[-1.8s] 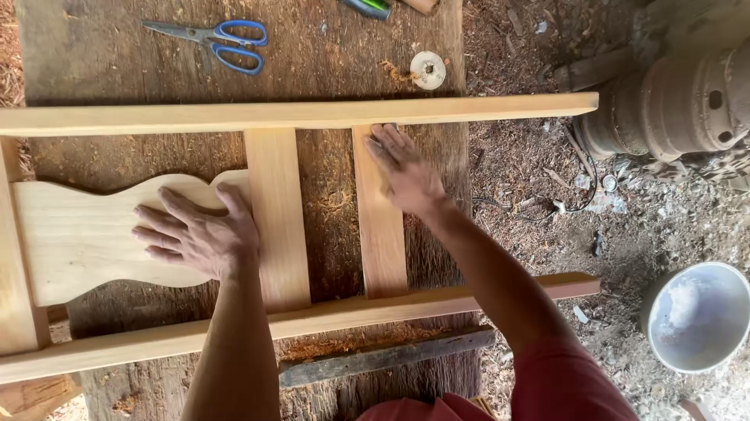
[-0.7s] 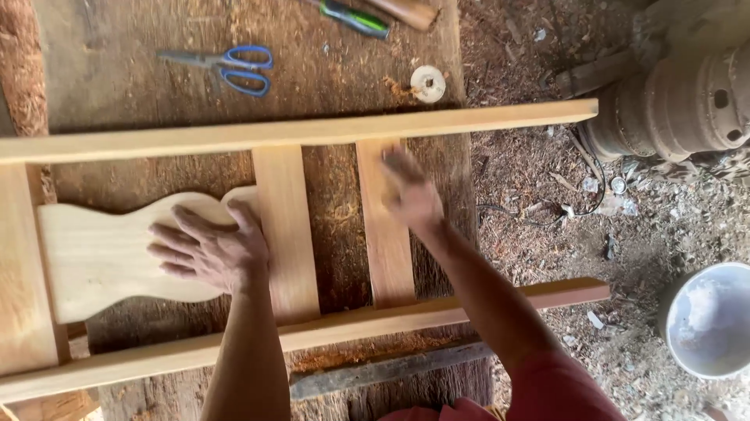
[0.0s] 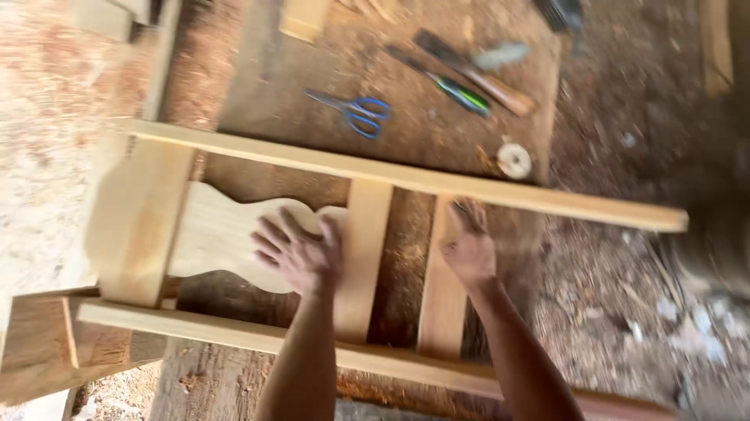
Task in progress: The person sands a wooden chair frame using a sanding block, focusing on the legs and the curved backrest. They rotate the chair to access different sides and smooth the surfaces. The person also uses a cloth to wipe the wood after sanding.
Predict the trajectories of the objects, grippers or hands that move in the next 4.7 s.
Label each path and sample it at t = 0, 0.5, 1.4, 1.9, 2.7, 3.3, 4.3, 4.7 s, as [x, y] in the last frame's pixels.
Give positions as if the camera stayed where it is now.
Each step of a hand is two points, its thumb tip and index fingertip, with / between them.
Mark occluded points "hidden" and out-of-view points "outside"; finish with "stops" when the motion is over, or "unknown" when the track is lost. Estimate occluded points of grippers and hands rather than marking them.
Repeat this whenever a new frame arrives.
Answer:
small gray sanding pad: [465, 209] [465, 221] [459, 242] [456, 214] [458, 265] [459, 254] [438, 229] [424, 300]
right hand: [447, 241]/[450, 205] [458, 259]/[452, 221] [455, 292]/[444, 240] [436, 258]/[444, 209] [450, 304]/[450, 254] [447, 295]/[445, 240] [423, 273]/[428, 220] [400, 361]/[411, 298]

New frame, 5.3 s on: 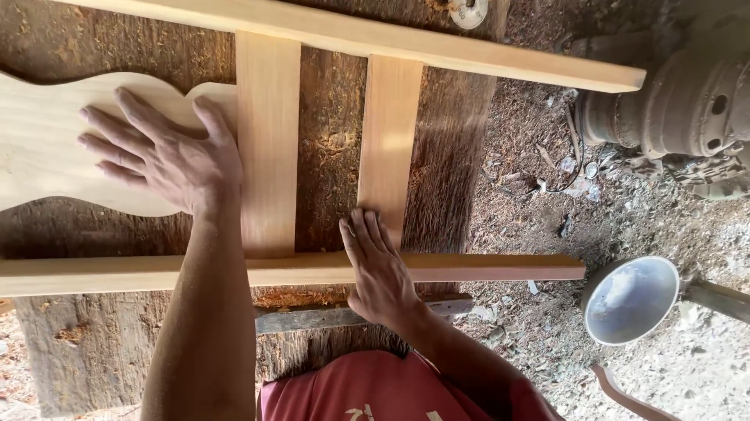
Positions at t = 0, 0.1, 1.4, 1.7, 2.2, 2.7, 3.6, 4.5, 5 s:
wooden chair back frame: [268, 147] [268, 147] [268, 147] [268, 147] [268, 147] [268, 147] [468, 243] [388, 174] [364, 217]
small gray sanding pad: [360, 221] [361, 221] [393, 80] [392, 211] [407, 142] [531, 341] hidden hidden [515, 277]
left hand: [197, 94]/[111, 92] [197, 95]/[111, 92] [199, 98]/[112, 97] [198, 96]/[117, 94] [197, 97]/[118, 101] [283, 174]/[245, 154] [589, 272]/[560, 260] [502, 266]/[512, 242] [573, 294]/[515, 270]
right hand: [360, 281]/[345, 222] [361, 281]/[345, 220] [380, 134]/[380, 76] [402, 258]/[381, 207] [401, 184]/[396, 129] [540, 350]/[531, 328] [684, 330]/[678, 317] [671, 322]/[595, 288] [545, 276]/[512, 292]

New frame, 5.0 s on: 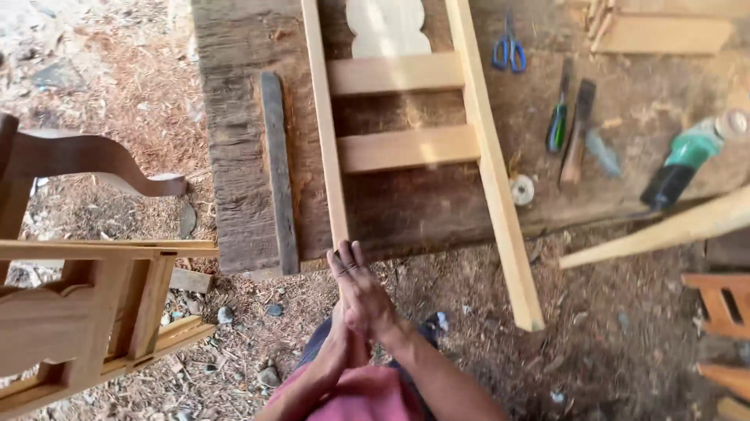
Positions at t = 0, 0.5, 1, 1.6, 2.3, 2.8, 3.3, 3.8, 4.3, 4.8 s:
wooden chair back frame: [395, 74] [403, 79] [396, 77] [424, 90] [423, 86] [396, 75] [389, 78] stops
small gray sanding pad: [346, 255] [361, 317] [340, 192] [343, 229] [341, 195] [345, 213] [364, 163] [419, 159] [391, 169] [373, 170]
left hand: [343, 314]/[341, 280] [334, 320]/[358, 328] [322, 329]/[348, 308] [339, 304]/[373, 330] [336, 298]/[367, 323] [333, 294]/[362, 295] [372, 252]/[338, 251] [427, 194]/[390, 195] [415, 176]/[375, 170] [419, 175]/[377, 173]
right hand: [349, 295]/[332, 253] [387, 370]/[349, 327] [337, 235]/[325, 190] [360, 292]/[327, 235] [350, 237]/[332, 197] [381, 258]/[327, 227] [405, 172]/[356, 168] [460, 169]/[411, 165] [432, 165]/[385, 177] [420, 176]/[371, 179]

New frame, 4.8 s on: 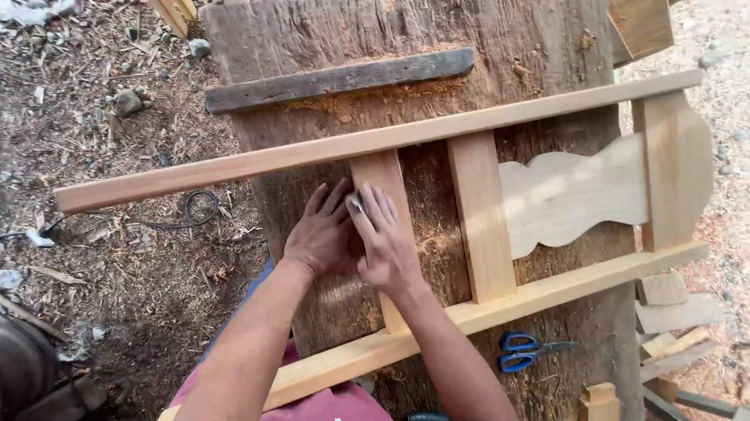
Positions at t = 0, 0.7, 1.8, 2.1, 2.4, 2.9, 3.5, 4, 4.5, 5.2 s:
small gray sanding pad: [360, 203] [374, 251] [379, 165] [400, 260] [386, 162] [398, 214] [400, 241] [382, 171] [382, 165] [387, 165]
left hand: [364, 262]/[363, 210] [368, 257]/[365, 208] [370, 275]/[367, 204] stops
right hand: [357, 265]/[349, 202] [378, 288]/[365, 248] [371, 220]/[366, 157] [395, 317]/[390, 265] [380, 210]/[370, 181] [357, 257]/[383, 234] [393, 282]/[388, 263] [398, 214]/[383, 189] [393, 230]/[376, 169] [398, 221]/[378, 166]

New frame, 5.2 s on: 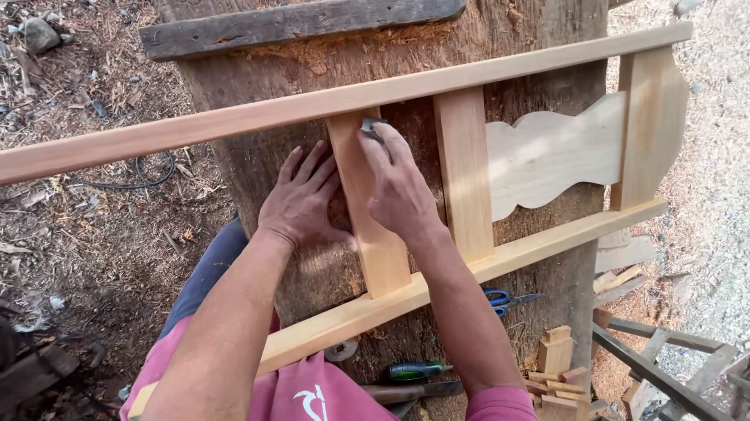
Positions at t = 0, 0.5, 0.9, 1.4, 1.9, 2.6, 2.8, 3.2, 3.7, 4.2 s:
small gray sanding pad: [371, 127] [375, 125] [383, 204] [385, 205] [377, 164] [388, 197] [387, 188] [374, 175] [349, 125] [346, 141]
right hand: [384, 188]/[362, 129] [371, 196]/[366, 126] [391, 250]/[375, 204] [398, 251]/[376, 211] [385, 221]/[367, 170] [395, 243]/[378, 205] [393, 234]/[379, 188] [366, 223]/[363, 181] [351, 190]/[334, 131] [351, 195]/[333, 144]

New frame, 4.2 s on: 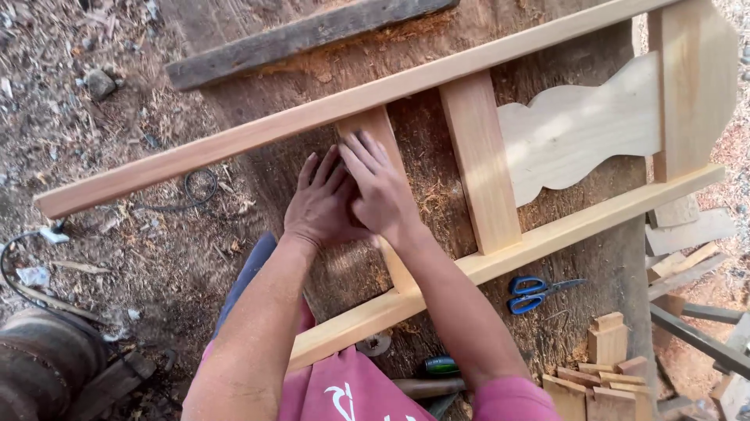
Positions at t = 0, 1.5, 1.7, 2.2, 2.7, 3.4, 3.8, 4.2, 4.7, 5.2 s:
wooden chair back frame: [480, 161] [480, 161] [480, 161] [480, 161] [480, 161] [480, 161] [493, 189] [502, 228] [491, 237] [484, 218]
small gray sanding pad: [354, 141] [376, 123] [407, 209] [386, 137] [382, 124] [492, 299] [489, 398] outside [463, 417] outside
left hand: [377, 241]/[357, 172] [374, 244]/[359, 168] [378, 243]/[358, 171] [373, 242]/[358, 169] [370, 226]/[361, 172] [378, 245]/[355, 167] [352, 356]/[350, 319] [264, 409]/[254, 397] [257, 416]/[228, 395] [251, 407]/[280, 371]
right hand: [365, 193]/[341, 146] [375, 180]/[363, 127] [406, 247]/[396, 205] [374, 180]/[372, 138] [369, 172]/[364, 125] [473, 302]/[487, 286] [493, 413]/[507, 398] outside/[491, 418] outside/[481, 411] outside

